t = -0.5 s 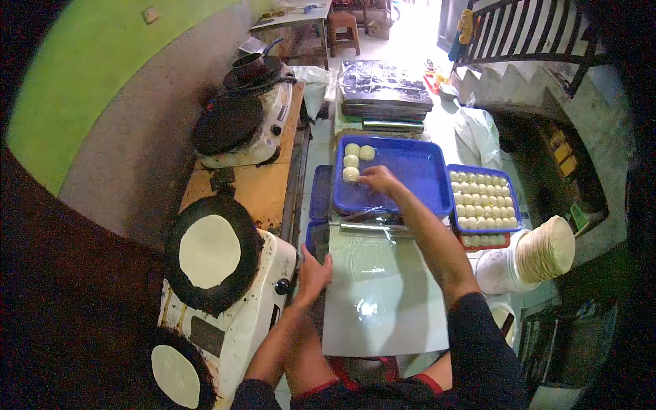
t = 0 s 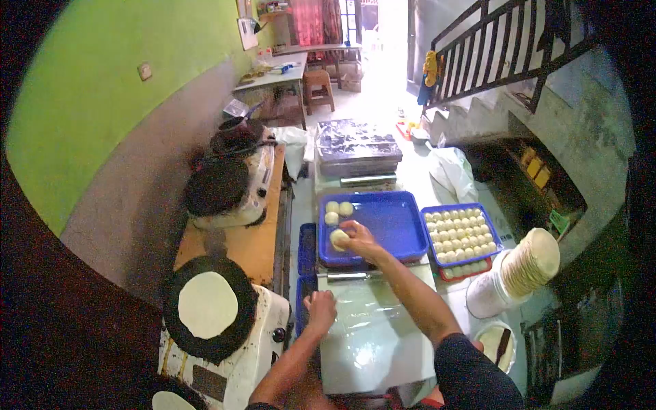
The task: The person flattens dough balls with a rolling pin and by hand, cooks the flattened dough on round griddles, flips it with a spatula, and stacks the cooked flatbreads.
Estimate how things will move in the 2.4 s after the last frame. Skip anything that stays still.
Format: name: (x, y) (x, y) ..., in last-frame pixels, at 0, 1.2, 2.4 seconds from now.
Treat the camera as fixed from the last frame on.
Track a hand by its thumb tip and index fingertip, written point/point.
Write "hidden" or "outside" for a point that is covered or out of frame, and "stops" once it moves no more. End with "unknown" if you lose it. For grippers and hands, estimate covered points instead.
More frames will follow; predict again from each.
pale dough ball: (338, 239) (388, 338) hidden
metal rolling pin: (359, 276) (359, 276) (378, 319)
left hand: (334, 303)/(329, 296) (347, 373)/(348, 364) (368, 386)/(372, 381)
right hand: (337, 242)/(339, 235) (440, 306)/(435, 301) (369, 328)/(371, 311)

